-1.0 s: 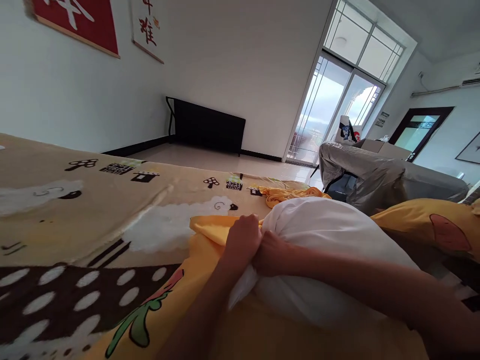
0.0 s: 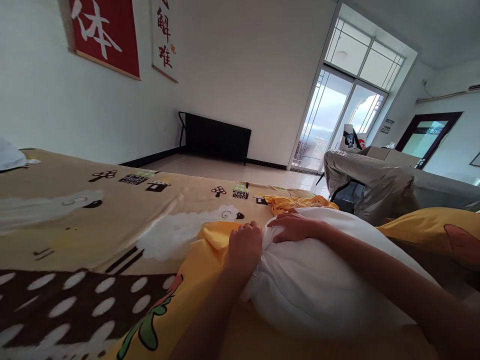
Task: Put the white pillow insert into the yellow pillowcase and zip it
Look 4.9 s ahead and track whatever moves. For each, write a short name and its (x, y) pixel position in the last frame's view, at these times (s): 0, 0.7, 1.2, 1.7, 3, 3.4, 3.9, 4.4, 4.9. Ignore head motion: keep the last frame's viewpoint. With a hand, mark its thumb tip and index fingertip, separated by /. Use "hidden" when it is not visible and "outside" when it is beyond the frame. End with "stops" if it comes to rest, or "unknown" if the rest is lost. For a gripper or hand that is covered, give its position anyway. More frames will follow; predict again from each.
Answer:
white pillow insert: (334, 270) (339, 282) (350, 279) (362, 263) (374, 272) (370, 269) (367, 243) (376, 271) (363, 281)
yellow pillowcase: (203, 300) (209, 300) (210, 296) (229, 316) outside outside (317, 345) outside (244, 350)
left hand: (252, 232)/(253, 232) (264, 238)/(265, 238) (263, 235)/(260, 237) outside/(294, 353) (294, 286)/(272, 293) (296, 273)/(272, 290) (353, 270)/(327, 279) (368, 294)/(342, 314) outside
right hand: (274, 240)/(267, 227) (274, 243)/(276, 245) (276, 339)/(262, 325) (287, 294)/(271, 277) (317, 328)/(289, 310) (352, 304)/(333, 283) (329, 265)/(319, 268) (343, 314)/(340, 316) (293, 217)/(293, 216)

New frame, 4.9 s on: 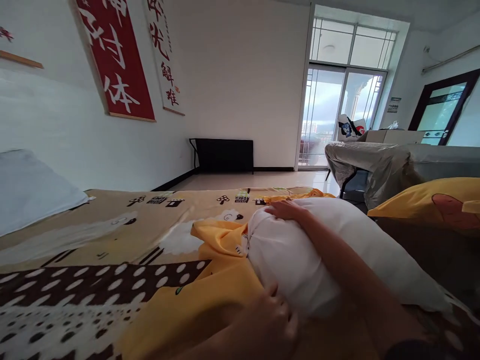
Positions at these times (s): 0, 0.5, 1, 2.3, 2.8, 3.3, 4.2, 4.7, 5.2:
white pillow insert: (330, 255) (333, 262) (332, 265) (365, 292) (354, 283) (344, 293) (344, 284) (348, 287) (342, 279)
yellow pillowcase: (210, 295) (225, 311) (213, 327) (206, 326) (208, 322) (203, 325) (202, 332) (208, 335) (217, 320)
left hand: (293, 331)/(285, 332) (245, 239)/(244, 236) (228, 261)/(236, 243) (264, 202)/(265, 201) (277, 212)/(278, 207) (277, 210)/(276, 204) (256, 208)/(252, 208) (276, 207)/(269, 215) (273, 220)/(271, 218)
right hand: (265, 209)/(271, 208) (265, 221)/(273, 216) (262, 228)/(271, 219) (269, 268)/(270, 237) (272, 250)/(274, 241) (305, 233)/(305, 218) (299, 220)/(303, 219) (294, 234)/(295, 236) (299, 211)/(304, 212)

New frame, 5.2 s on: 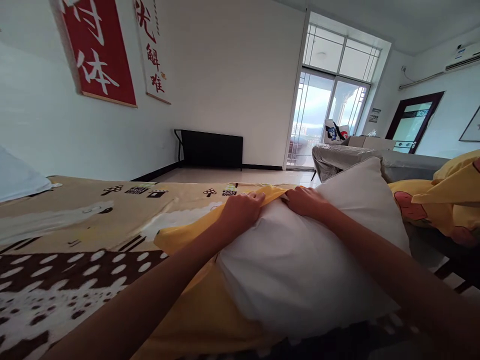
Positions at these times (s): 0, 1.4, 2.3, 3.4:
white pillow insert: (315, 255) (322, 238) (321, 239) (331, 249)
yellow pillowcase: (203, 290) (215, 286) (216, 283) (215, 279)
left hand: (258, 204)/(257, 204) (237, 223)/(239, 221) (257, 258)/(252, 258) (279, 239)/(270, 249)
right hand: (283, 198)/(287, 201) (264, 282)/(259, 259) (278, 287)/(261, 262) (266, 254)/(259, 252)

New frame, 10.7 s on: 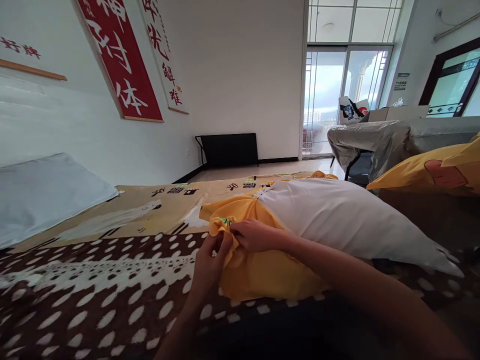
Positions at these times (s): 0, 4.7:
yellow pillowcase: (259, 255) (270, 251)
left hand: (231, 240)/(229, 240) (226, 247)/(221, 260)
right hand: (234, 238)/(235, 243) (238, 253)/(241, 260)

